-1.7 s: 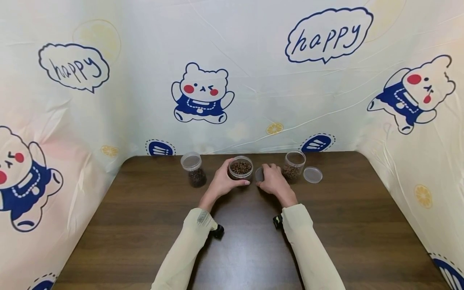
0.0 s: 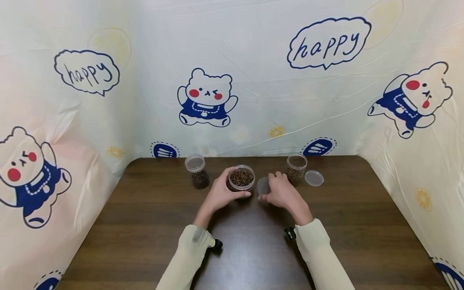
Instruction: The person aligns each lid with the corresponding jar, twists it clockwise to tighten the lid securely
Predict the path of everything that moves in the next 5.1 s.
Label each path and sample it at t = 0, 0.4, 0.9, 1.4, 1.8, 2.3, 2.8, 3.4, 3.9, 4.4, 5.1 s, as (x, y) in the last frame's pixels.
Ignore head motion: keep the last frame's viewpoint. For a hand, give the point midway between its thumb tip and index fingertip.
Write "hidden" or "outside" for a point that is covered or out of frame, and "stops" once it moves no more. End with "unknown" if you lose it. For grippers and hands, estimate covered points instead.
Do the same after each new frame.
wide clear jar of coffee beans: (241, 180) (243, 193) (244, 207) (243, 209) stops
large clear plastic lid: (265, 187) (269, 199) (269, 211) (270, 212) (271, 212) (272, 210) (272, 205) (274, 207) (274, 207) (270, 202) (255, 200)
left hand: (237, 180) (239, 191) (240, 206) stops
right hand: (258, 187) (261, 199) (260, 210) (260, 211) (266, 214) (267, 213) (268, 205) (267, 210) (263, 209) (258, 201) (243, 200)

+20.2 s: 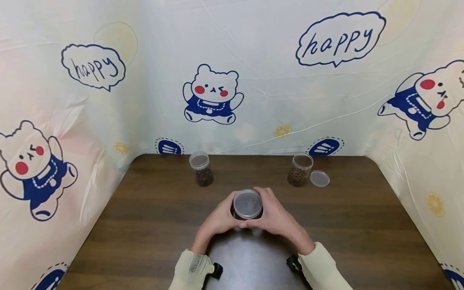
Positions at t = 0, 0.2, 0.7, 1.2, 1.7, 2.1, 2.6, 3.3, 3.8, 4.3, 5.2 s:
wide clear jar of coffee beans: (247, 210) (248, 211) (249, 209) (253, 204) (253, 189) (255, 179) (256, 174) stops
large clear plastic lid: (247, 203) (248, 203) (249, 202) (253, 197) (254, 181) (256, 172) (257, 167) stops
left hand: (241, 208) (239, 208) (237, 206) (242, 201) (241, 186) (243, 176) (245, 171) (244, 171) (243, 172) (242, 172) (252, 163)
right hand: (241, 206) (242, 208) (244, 209) (248, 203) (249, 187) (251, 177) (252, 172) (253, 172) (252, 173) (251, 173) (258, 168)

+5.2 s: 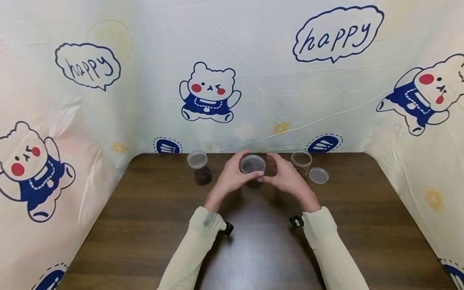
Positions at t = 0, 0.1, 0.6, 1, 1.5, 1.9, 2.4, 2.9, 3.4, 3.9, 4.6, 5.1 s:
medium clear jar of coffee beans: (300, 166) (300, 166) (300, 166) (300, 166) (300, 166) (299, 167) (299, 166) (299, 166) (299, 166) (298, 164) (287, 171) (266, 184)
small clear plastic lid: (318, 176) (318, 176) (318, 176) (318, 176) (318, 176) (319, 175) (319, 175) (319, 175) (319, 175) (318, 174) (311, 175) (295, 190)
left hand: (250, 161) (253, 159) (269, 153) (279, 157) (290, 162) (294, 164) (294, 165) (295, 165) (295, 166) (295, 164) (285, 172) (264, 185)
right hand: (257, 166) (258, 166) (289, 159) (312, 158) (315, 167) (313, 172) (311, 174) (310, 174) (310, 175) (309, 174) (300, 176) (285, 192)

